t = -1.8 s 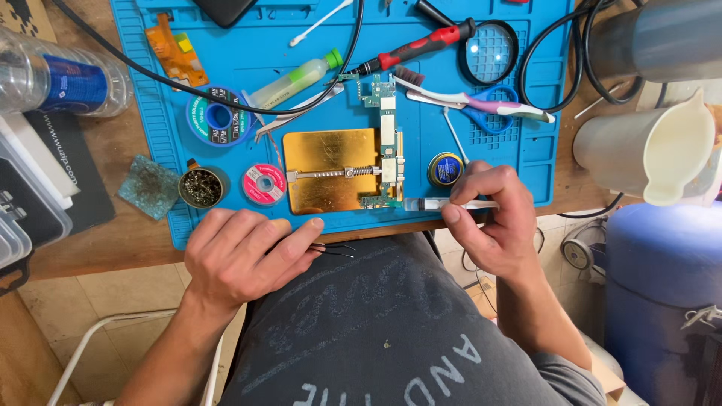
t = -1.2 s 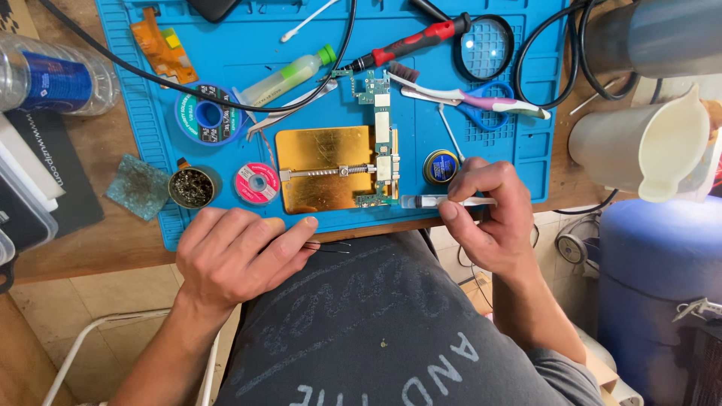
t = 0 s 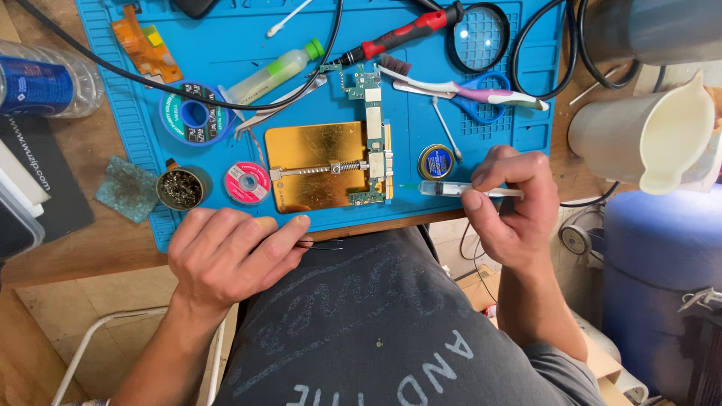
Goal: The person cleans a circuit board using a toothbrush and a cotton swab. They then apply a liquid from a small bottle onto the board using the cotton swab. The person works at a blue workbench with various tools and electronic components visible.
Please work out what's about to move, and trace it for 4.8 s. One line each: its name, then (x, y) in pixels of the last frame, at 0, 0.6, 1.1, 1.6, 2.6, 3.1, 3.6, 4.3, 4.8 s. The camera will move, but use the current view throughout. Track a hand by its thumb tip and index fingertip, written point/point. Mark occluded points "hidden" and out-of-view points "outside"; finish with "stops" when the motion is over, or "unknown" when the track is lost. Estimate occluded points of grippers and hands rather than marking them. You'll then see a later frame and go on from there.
small clear syringe with green needle: (458, 189) (451, 191) (456, 191) (454, 189) (467, 137) (488, 148) stops
purple and white toothbrush: (464, 91) (464, 91) (464, 91) (464, 91) (460, 90) (488, 150) (420, 203) (436, 199) (446, 192)
black curved tweezers: (312, 244) (313, 243) (313, 244) (312, 243) (300, 249) (289, 261) (292, 259) (297, 259) (298, 255)
left hand: (304, 243)/(305, 220) (302, 242)/(305, 217) (302, 242)/(305, 218) (304, 242)/(305, 219) (297, 257)/(306, 216) (283, 269)/(296, 226) (284, 275)/(301, 225) (290, 272)/(302, 224) (292, 270)/(302, 224)
right hand: (467, 189)/(481, 184) (459, 190)/(472, 186) (464, 191)/(479, 185) (463, 191)/(476, 184) (473, 112)/(480, 85) (511, 155)/(509, 146) (425, 206)/(423, 194) (438, 203)/(438, 189) (450, 197)/(449, 182)

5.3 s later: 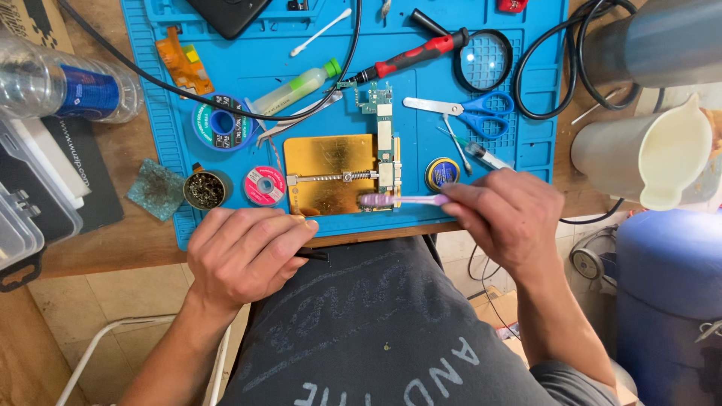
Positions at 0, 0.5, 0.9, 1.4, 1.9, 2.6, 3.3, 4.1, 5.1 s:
purple and white toothbrush: (440, 200) (437, 207) (439, 207) (451, 196) (450, 207) (450, 199) (460, 188) (431, 203) (463, 199)
left hand: (304, 264)/(313, 225) (308, 261)/(313, 228) (307, 267)/(318, 235) (316, 263)/(323, 234) (323, 256)/(323, 226) stops
right hand: (446, 204)/(445, 189) (441, 212)/(439, 196) (443, 211)/(442, 198) (452, 198)/(450, 186) (450, 214)/(453, 199) (447, 204)/(455, 192) (461, 194)/(467, 181) (433, 211)/(437, 191) (466, 205)/(469, 190)

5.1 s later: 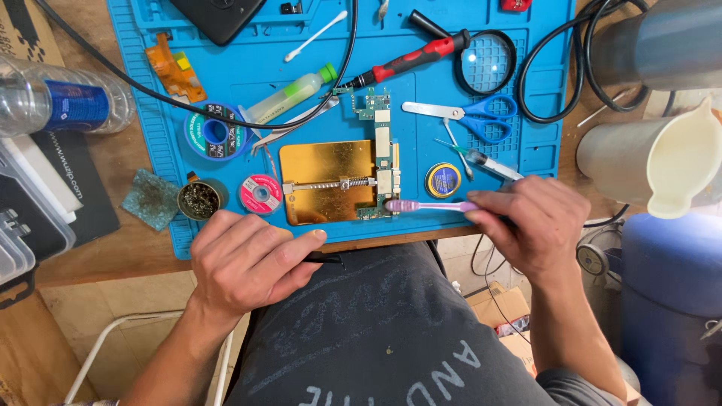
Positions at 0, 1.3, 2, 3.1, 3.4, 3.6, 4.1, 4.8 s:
purple and white toothbrush: (465, 206) (457, 197) (451, 202) (447, 173) stops
white cotton swab: (316, 36) (316, 36) (316, 36) (316, 36) (316, 36) (316, 36) (318, 65) (425, 200)
black curved tweezers: (318, 258) (317, 260) (316, 260) (287, 295) (294, 296) (299, 290) (305, 288) (309, 257)
left hand: (319, 267)/(322, 233) (317, 268)/(320, 235) (317, 266)/(319, 233) (288, 305)/(296, 263) (293, 304)/(303, 264) (300, 299)/(307, 258) (305, 299)/(311, 258) (313, 260)/(315, 232)
right hand: (468, 212)/(471, 196) (459, 204)/(464, 190) (451, 210)/(458, 196) (295, 37)/(319, 37) (298, 13)/(324, 31) (303, 17)/(332, 16) (322, 56)/(325, 52) (441, 207)/(449, 212)

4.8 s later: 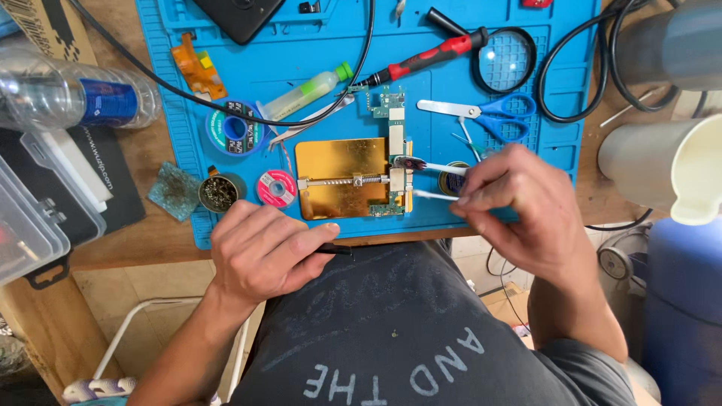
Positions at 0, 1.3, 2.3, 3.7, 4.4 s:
white cotton swab: (444, 197) (425, 210) (426, 213) (538, 189) (420, 216)
right hand: (460, 204)/(469, 210) (430, 205)/(444, 204) (431, 213)/(441, 204) (591, 199)/(594, 198) (433, 229)/(441, 217)

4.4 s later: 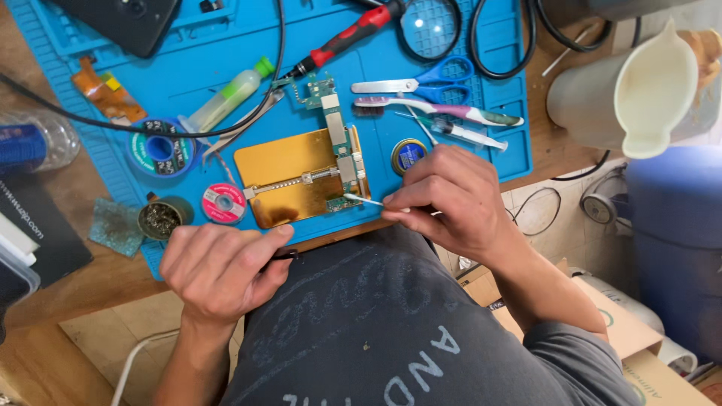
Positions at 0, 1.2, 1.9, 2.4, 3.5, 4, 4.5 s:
white cotton swab: (376, 203) (368, 200) (346, 206) (368, 193) (358, 207) (352, 209) (376, 194)
right hand: (384, 216)/(391, 201) (381, 202)/(391, 190) (363, 201)/(366, 194) (385, 184)/(387, 187) (375, 202)/(379, 198) (366, 213)/(373, 204) (395, 190)/(397, 190)

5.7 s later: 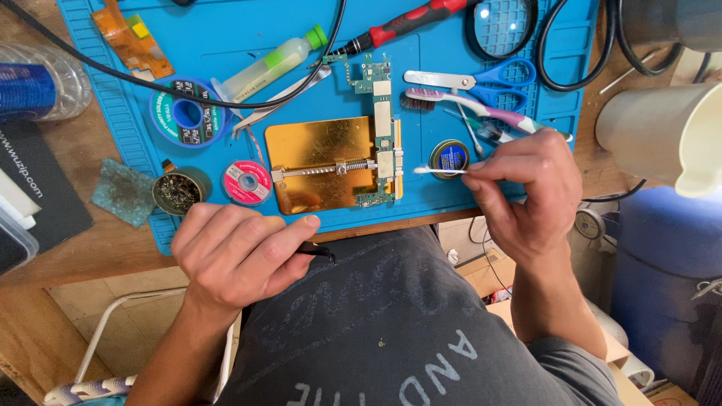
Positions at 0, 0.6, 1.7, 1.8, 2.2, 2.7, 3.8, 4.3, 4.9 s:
white cotton swab: (447, 171) (429, 180) (472, 129) (473, 131) (432, 195) (444, 178) (470, 139) stops
black curved tweezers: (311, 249) (310, 249) (312, 241) (315, 240) (318, 238) (316, 238) (326, 245) (365, 200) (362, 198)
left hand: (310, 262)/(315, 222) (309, 260)/(314, 220) (310, 251)/(318, 217) (312, 256)/(320, 218) (315, 255)/(318, 220) (314, 248)/(321, 215) (327, 251)/(321, 230) (351, 198)/(356, 199) (347, 196)/(348, 192)
right hand: (470, 175)/(480, 171) (454, 183)/(457, 178) (490, 144)/(506, 155) (490, 141)/(502, 154) (451, 207)/(480, 205) (464, 190)/(485, 195) (450, 222)/(457, 198) (481, 213)/(472, 194) (483, 211)/(473, 192)

